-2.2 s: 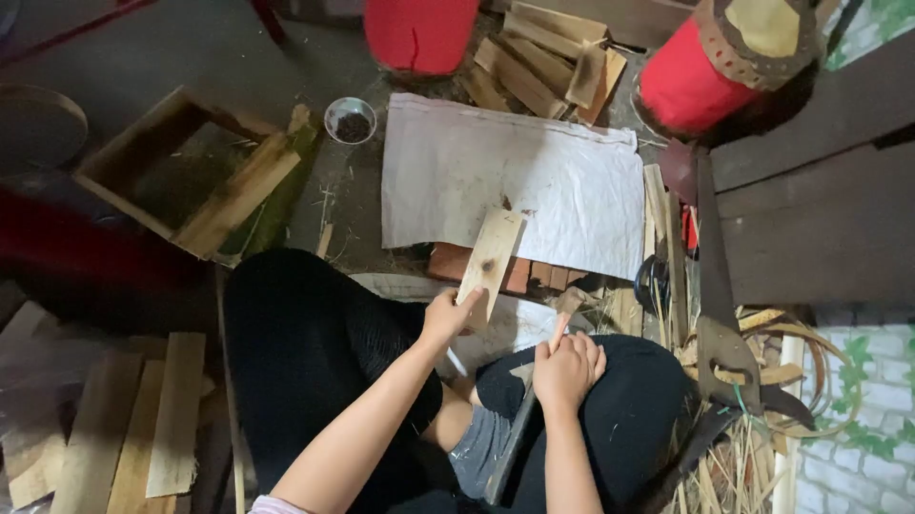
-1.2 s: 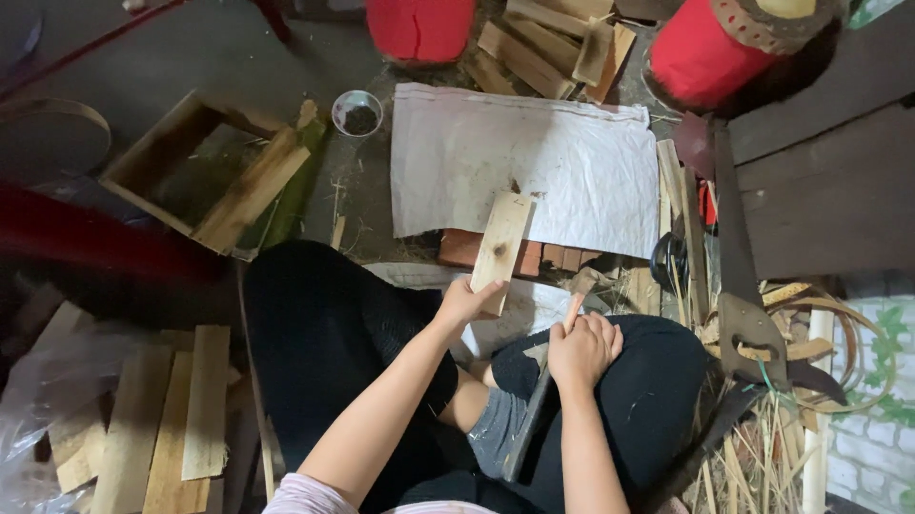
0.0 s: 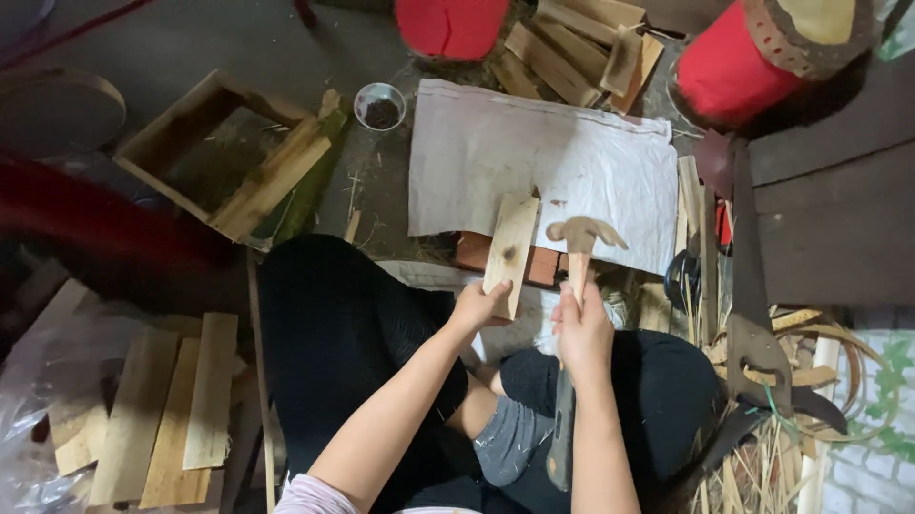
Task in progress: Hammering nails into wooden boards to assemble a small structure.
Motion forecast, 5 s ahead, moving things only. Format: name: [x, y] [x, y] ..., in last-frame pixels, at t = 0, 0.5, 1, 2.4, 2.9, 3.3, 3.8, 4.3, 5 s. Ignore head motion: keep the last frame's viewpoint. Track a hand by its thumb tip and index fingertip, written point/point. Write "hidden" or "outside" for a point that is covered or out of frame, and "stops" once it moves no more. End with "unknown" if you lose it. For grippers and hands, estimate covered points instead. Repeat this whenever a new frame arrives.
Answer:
claw hammer with gray grip: [575, 293] [567, 240] [556, 240] [589, 293] [586, 296] [594, 296] [592, 296] [589, 287] [589, 287]
pale wooden board with a dark knot: [509, 256] [511, 251] [510, 251] [509, 253] [516, 202] stops
left hand: [507, 280]/[497, 289] [507, 278]/[497, 288] [511, 278]/[499, 287] [480, 258]/[438, 234] [386, 102]/[382, 108] [384, 121]/[381, 118] [383, 104]/[383, 101] [478, 312]/[493, 315] [494, 260]/[504, 248]
right hand: [567, 291]/[561, 297] [560, 234]/[556, 254] [542, 241]/[552, 235] [577, 288]/[589, 291] [565, 305]/[576, 303] [571, 310]/[576, 304] [571, 307]/[576, 301] [572, 285]/[577, 286] [573, 286]/[575, 284]

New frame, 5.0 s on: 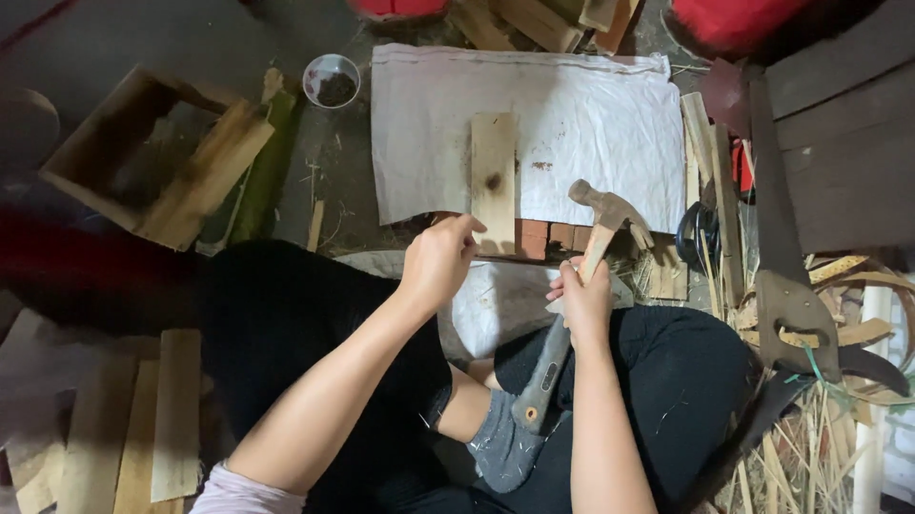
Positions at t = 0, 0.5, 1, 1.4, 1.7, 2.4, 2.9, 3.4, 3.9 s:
claw hammer with gray grip: [588, 267] [588, 268] [589, 264] [587, 261] [588, 261] [590, 259] [594, 273] [537, 316] [527, 319]
left hand: [468, 249]/[479, 233] [469, 223]/[476, 210] [487, 239]/[496, 222] [504, 228]/[497, 232] [503, 231]/[497, 233] [505, 237]/[501, 240] [502, 244]/[498, 228] [486, 248]/[479, 218] [489, 250]/[477, 219]
right hand: [568, 268]/[572, 264] [569, 264]/[575, 261] [572, 259]/[576, 259] [570, 257]/[573, 256] [572, 256]/[574, 255] [572, 253]/[577, 251] [580, 268]/[580, 276] [520, 321]/[523, 319] [514, 331]/[515, 332]

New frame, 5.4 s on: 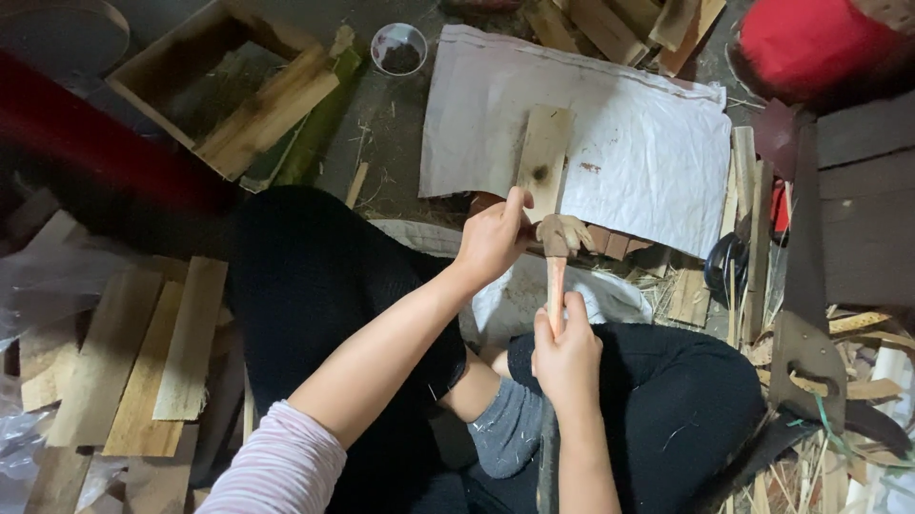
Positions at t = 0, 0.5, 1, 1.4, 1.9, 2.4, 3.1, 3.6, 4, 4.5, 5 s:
claw hammer with gray grip: [555, 306] [557, 306] [560, 303] [555, 302] [561, 303] [557, 305] [554, 303] [562, 302] [565, 301] [579, 301] [565, 306]
left hand: [526, 239]/[528, 206] [529, 240]/[527, 205] [530, 241]/[529, 205] [527, 241]/[528, 204] [526, 248]/[529, 204] [526, 245]/[530, 203] [522, 251]/[532, 192] [521, 252]/[531, 189] [519, 251]/[531, 187] [526, 241]/[534, 193] [527, 241]/[532, 201]
right hand: [543, 316]/[548, 314] [544, 315]/[547, 311] [546, 314]/[551, 309] [540, 314]/[545, 308] [544, 314]/[548, 307] [538, 317]/[543, 313] [539, 313]/[543, 311] [549, 314]/[550, 311] [552, 311]/[556, 307] [560, 313]/[566, 308] [548, 317]/[551, 314]

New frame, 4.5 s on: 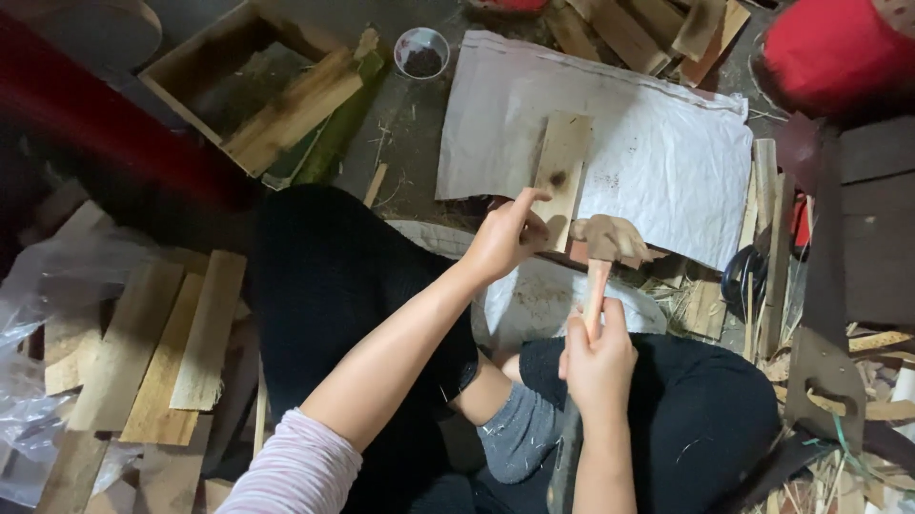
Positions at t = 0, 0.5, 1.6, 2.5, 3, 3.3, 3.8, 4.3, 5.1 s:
left hand: [539, 246]/[549, 199] [540, 246]/[547, 206] [538, 246]/[549, 196] [532, 279]/[537, 220] [533, 276]/[539, 216] [532, 280]/[540, 217] stops
right hand: [572, 320]/[579, 314] [560, 323]/[564, 321] [568, 326]/[573, 321] [563, 327]/[570, 325] [571, 321]/[575, 317] [562, 318]/[565, 310] [574, 313]/[574, 300] [555, 316]/[556, 304] [566, 324]/[567, 297]

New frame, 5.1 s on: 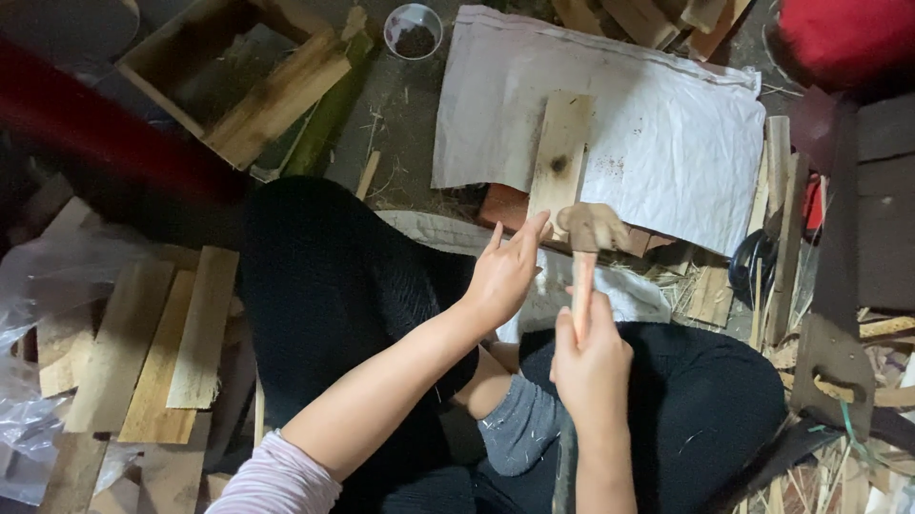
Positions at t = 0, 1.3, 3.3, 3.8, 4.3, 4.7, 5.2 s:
claw hammer with gray grip: [582, 304] [579, 303] [619, 339] [626, 339] [625, 329] [628, 321] [625, 321]
pale wooden board with a dark knot: [559, 164] [559, 164] [559, 164] [559, 164] [561, 162] [561, 164] [568, 218]
right hand: [565, 317]/[567, 290] [558, 317]/[557, 301] [632, 301]/[630, 281] [642, 300]/[636, 287] [638, 290]/[629, 314] [636, 288]/[630, 318] [635, 291]/[630, 276]

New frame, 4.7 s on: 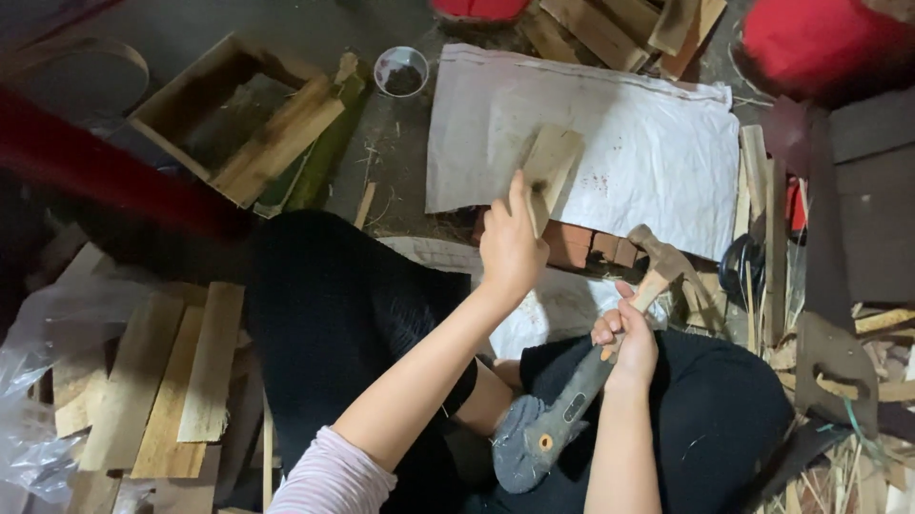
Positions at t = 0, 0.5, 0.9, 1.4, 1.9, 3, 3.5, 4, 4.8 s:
claw hammer with gray grip: [620, 326] [620, 327] [620, 330] [619, 330] [622, 333] [604, 323] [590, 319] [580, 317] [568, 309]
pale wooden board with a dark knot: [545, 180] [555, 230] [554, 234] [556, 235] [547, 221] [546, 181] stops
left hand: [537, 246]/[514, 174] [571, 294]/[538, 223] [542, 237]/[542, 192] [576, 246]/[540, 199] [530, 248]/[553, 190] [526, 260]/[526, 223] [517, 266]/[529, 234] stops
right hand: [625, 293]/[622, 323] [626, 297]/[621, 283] [626, 298]/[622, 281] [624, 301]/[621, 285] [624, 301]/[620, 288] [591, 311]/[588, 293] [575, 314]/[570, 296] [565, 320]/[560, 300] [553, 315]/[551, 293]

